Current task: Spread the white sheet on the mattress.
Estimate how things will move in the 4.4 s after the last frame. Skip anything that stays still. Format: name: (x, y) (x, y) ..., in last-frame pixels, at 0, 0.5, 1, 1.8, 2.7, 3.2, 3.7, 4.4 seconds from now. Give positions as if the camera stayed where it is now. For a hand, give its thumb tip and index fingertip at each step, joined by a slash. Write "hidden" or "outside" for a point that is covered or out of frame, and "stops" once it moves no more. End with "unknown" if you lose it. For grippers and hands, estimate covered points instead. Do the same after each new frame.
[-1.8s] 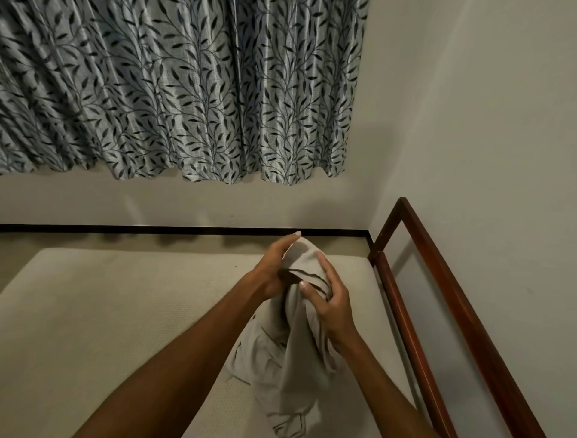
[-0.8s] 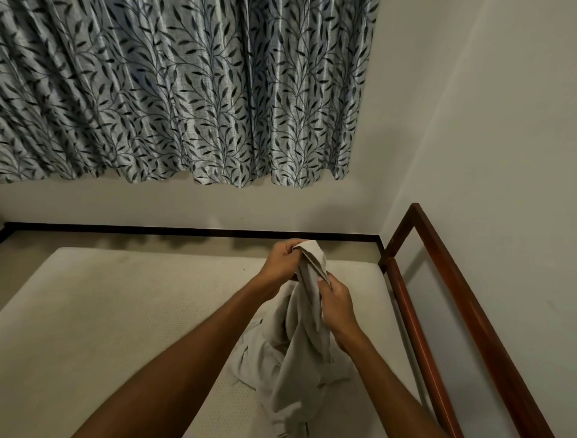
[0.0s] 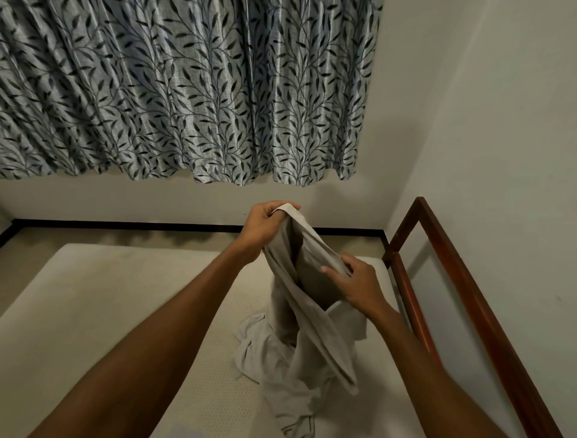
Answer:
white bed sheet: (300, 330) (308, 318) (317, 313) (313, 314) (303, 318) (298, 312) (321, 232) (344, 99)
left hand: (287, 207)/(298, 207) (276, 195)/(283, 194) (260, 210)/(263, 209) (287, 215)/(294, 212) (218, 266)/(222, 271) (244, 270)/(235, 267) (266, 137)/(265, 135) outside
right hand: (324, 267)/(330, 266) (376, 304)/(381, 307) (410, 271)/(410, 281) (415, 285)/(420, 295) (396, 254)/(387, 259) (366, 280)/(366, 281) (410, 161)/(401, 162) (489, 48)/(476, 38)

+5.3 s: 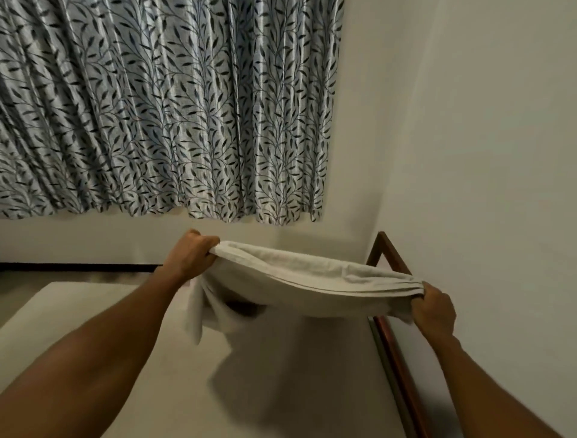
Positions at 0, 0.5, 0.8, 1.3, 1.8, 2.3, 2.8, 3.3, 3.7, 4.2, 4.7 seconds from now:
white bed sheet: (302, 284) (293, 402) outside outside outside outside outside (296, 433) (302, 434) outside outside
left hand: (210, 255)/(207, 256) (185, 386)/(188, 393) outside outside outside outside outside outside outside outside (282, 434)/outside
right hand: (418, 293)/(417, 288) outside outside outside outside outside outside outside outside outside outside

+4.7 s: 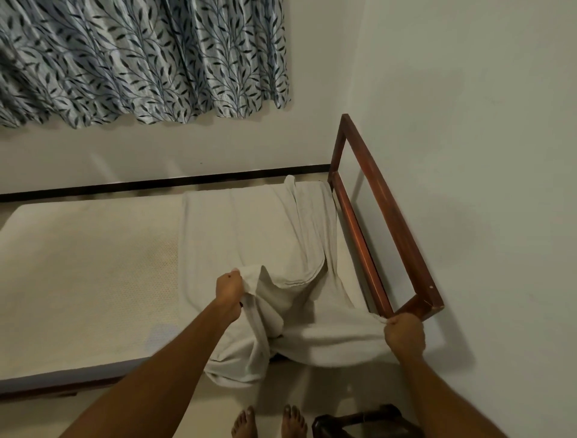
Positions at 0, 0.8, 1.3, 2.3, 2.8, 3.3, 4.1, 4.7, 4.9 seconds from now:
white bed sheet: (266, 275) (255, 265) (215, 260) (148, 249) (91, 267) outside (201, 275) stops
left hand: (235, 271)/(241, 277) (227, 271)/(237, 278) (161, 286)/(160, 279) outside outside outside outside outside outside
right hand: (390, 326)/(395, 327) (276, 249)/(272, 267) (230, 221)/(240, 222) (176, 181)/(185, 180) (97, 169)/(97, 175) outside outside outside outside/(5, 280)

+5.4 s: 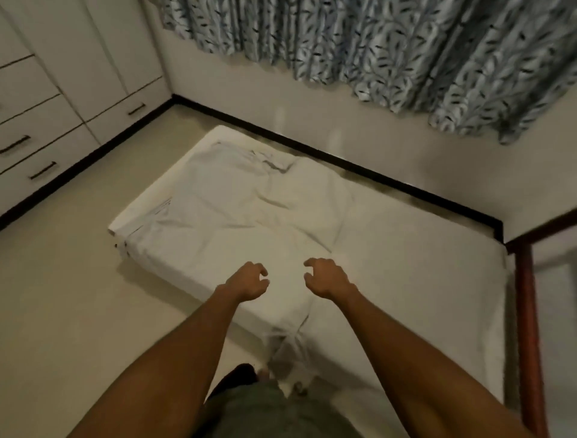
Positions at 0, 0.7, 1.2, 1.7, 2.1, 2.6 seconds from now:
white bed sheet: (320, 248) (320, 248) (320, 248) (320, 248) (443, 319) (462, 323)
left hand: (268, 280)/(264, 274) (357, 354)/(352, 348) (445, 410)/(440, 410) (488, 421)/(482, 423) (511, 433)/(492, 433) (525, 419)/(516, 423)
right hand: (308, 276)/(307, 265) (422, 400)/(422, 387) outside outside outside outside

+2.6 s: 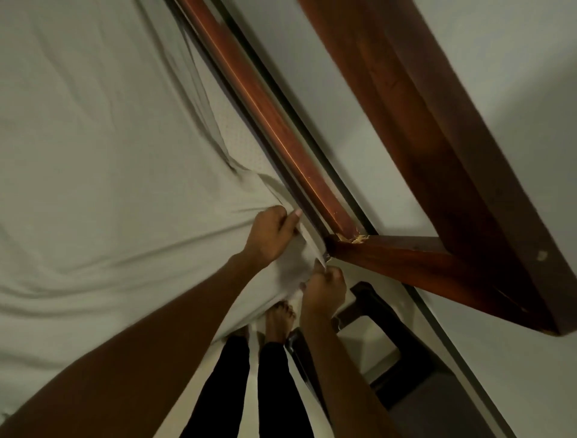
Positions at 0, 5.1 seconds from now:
white bed sheet: (113, 194) (142, 177)
left hand: (296, 209)/(291, 229) (320, 229)/(308, 220)
right hand: (317, 262)/(313, 267) (326, 249)/(315, 242)

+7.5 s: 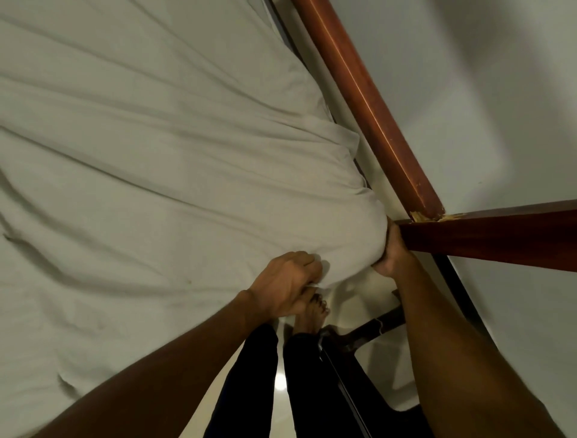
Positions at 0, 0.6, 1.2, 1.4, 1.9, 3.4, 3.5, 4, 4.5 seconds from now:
white bed sheet: (153, 190) (122, 188) stops
left hand: (307, 288)/(310, 281) (289, 297)/(293, 271) outside outside unknown
right hand: (385, 214)/(362, 216) (355, 281)/(347, 286) outside outside unknown

